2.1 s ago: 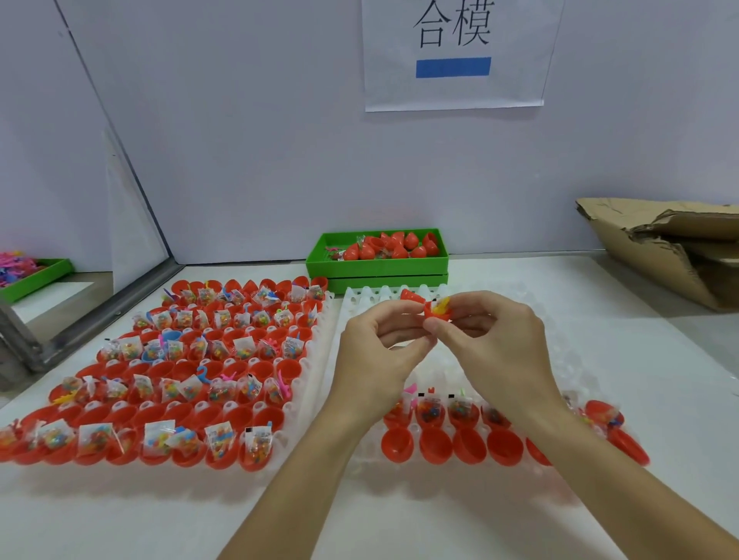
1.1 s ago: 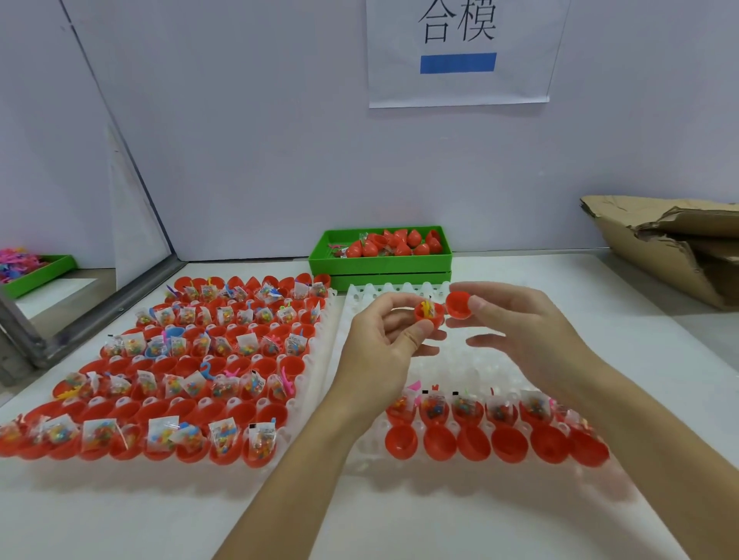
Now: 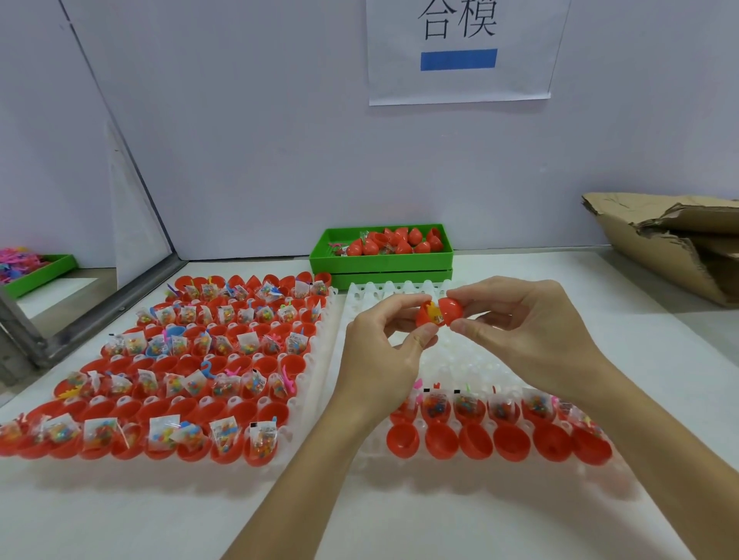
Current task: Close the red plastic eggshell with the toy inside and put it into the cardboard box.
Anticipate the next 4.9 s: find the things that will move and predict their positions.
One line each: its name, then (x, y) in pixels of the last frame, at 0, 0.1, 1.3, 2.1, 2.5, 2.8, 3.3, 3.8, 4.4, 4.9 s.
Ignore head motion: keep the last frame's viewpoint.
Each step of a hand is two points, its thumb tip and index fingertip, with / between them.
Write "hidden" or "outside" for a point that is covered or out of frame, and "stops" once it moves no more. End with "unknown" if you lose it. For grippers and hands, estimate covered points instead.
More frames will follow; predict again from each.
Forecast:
red plastic eggshell with yellow toy: (439, 312) (439, 312) (441, 310) (442, 318) (443, 322) (446, 324) (445, 331) (444, 332) (437, 314) (432, 308)
left hand: (431, 324)/(432, 297) (435, 325)/(433, 298) (444, 323)/(440, 296) (439, 324)/(445, 292) (438, 326)/(448, 298) (441, 330)/(448, 299) (437, 337)/(449, 305) (436, 340)/(450, 308) (433, 319)/(441, 293) (438, 315)/(436, 287)
right hand: (450, 324)/(444, 295) (450, 323)/(444, 295) (452, 321)/(450, 298) (452, 320)/(446, 305) (453, 318)/(446, 309) (454, 323)/(448, 316) (452, 330)/(447, 324) (456, 332)/(447, 324) (447, 310)/(437, 304) (451, 309)/(443, 286)

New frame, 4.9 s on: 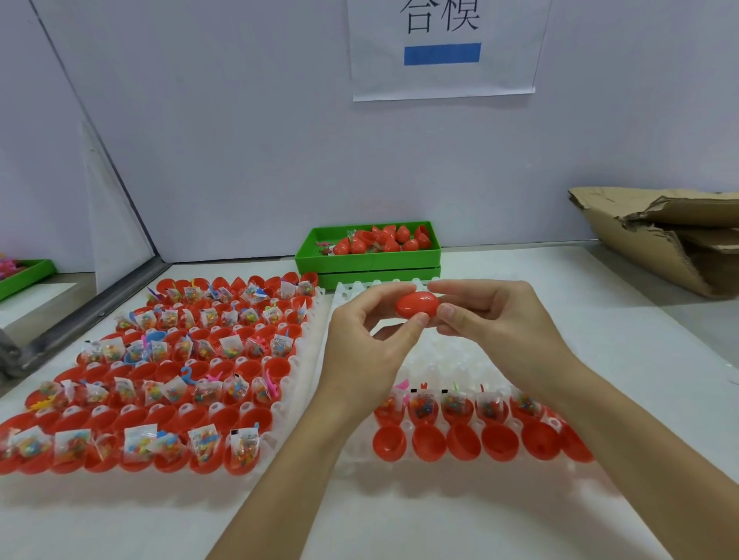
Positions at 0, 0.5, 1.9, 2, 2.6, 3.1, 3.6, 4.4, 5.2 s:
red plastic eggshell with yellow toy: (418, 306) (431, 307) (436, 305) (437, 304) (429, 302) (417, 303) (412, 298) (422, 306) (415, 299)
left hand: (424, 313)/(421, 284) (442, 327)/(427, 279) (438, 316)/(439, 288) (441, 315)/(439, 287) (430, 309)/(434, 283) (450, 283)/(448, 309) (441, 284)/(445, 298) (435, 318)/(431, 292) (438, 282)/(435, 287)
right hand: (437, 307)/(430, 283) (415, 310)/(413, 297) (447, 270)/(395, 299) (449, 269)/(402, 298) (441, 267)/(401, 294) (423, 279)/(391, 309) (421, 275)/(388, 295) (430, 275)/(386, 301) (424, 273)/(390, 295)

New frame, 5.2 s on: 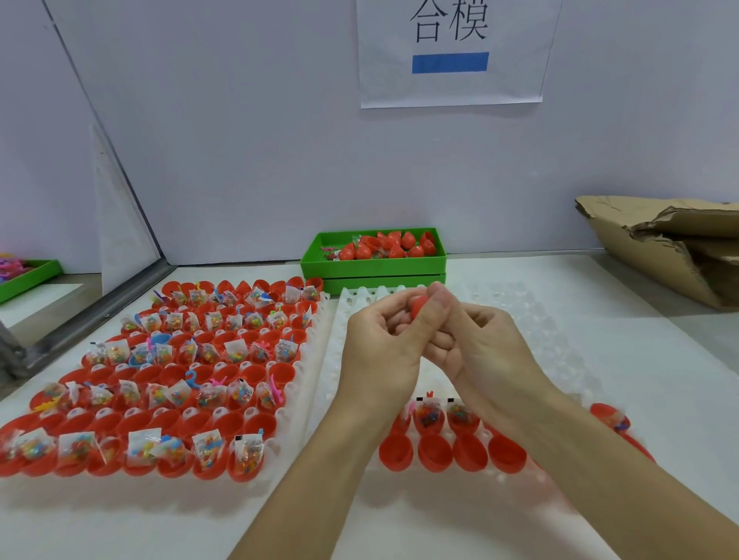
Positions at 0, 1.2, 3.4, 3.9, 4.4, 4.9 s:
red plastic eggshell with yellow toy: (423, 306) (398, 296) (667, 203) hidden hidden hidden
left hand: (446, 290)/(443, 294) (419, 294)/(408, 281) (411, 292)/(417, 271) (377, 311)/(398, 314) (376, 317)/(395, 319) unknown
right hand: (432, 280)/(397, 302) (440, 296)/(419, 298) (612, 203)/(606, 206) (549, 290)/(525, 280) (423, 394)/(399, 358) unknown

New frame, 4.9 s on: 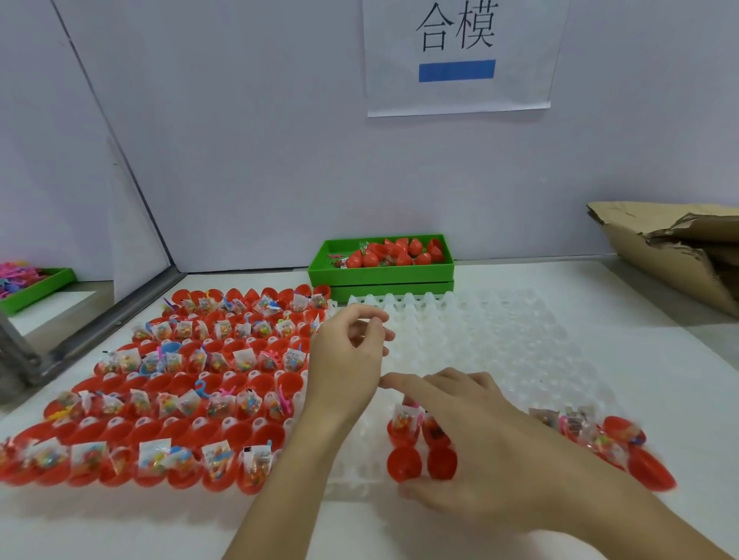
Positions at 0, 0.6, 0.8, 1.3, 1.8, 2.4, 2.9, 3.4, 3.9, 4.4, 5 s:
red plastic eggshell with pink toy: (404, 447) (407, 429) (429, 397) (451, 367) (439, 362) (455, 376) (449, 374) (449, 368) (452, 345) stops

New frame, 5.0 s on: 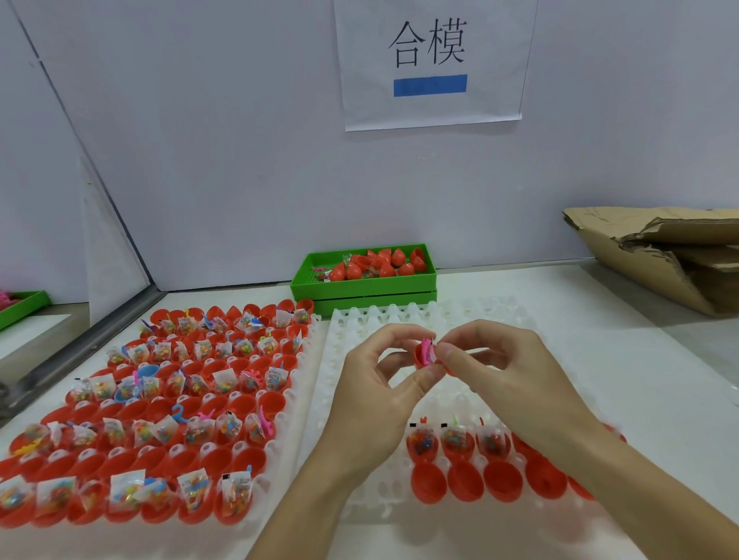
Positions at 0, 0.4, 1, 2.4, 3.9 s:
right hand: (439, 344)/(435, 351) (437, 345)/(435, 354) (443, 346)/(439, 358) (444, 353)/(440, 333) (448, 358)/(443, 330)

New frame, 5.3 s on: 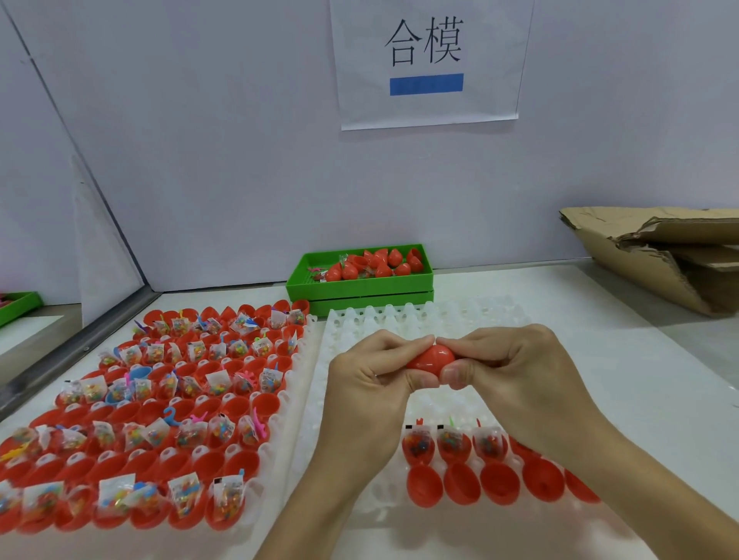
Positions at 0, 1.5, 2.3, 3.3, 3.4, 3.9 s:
left hand: (430, 374)/(439, 335) (429, 367)/(439, 341) (442, 373)/(444, 328) (437, 367)/(451, 331) (435, 365)/(450, 328) (435, 367)/(442, 320)
right hand: (436, 370)/(425, 350) (439, 345)/(433, 342) (434, 347)/(407, 347) (452, 327)/(416, 359) (453, 324)/(413, 360) (455, 331)/(408, 350)

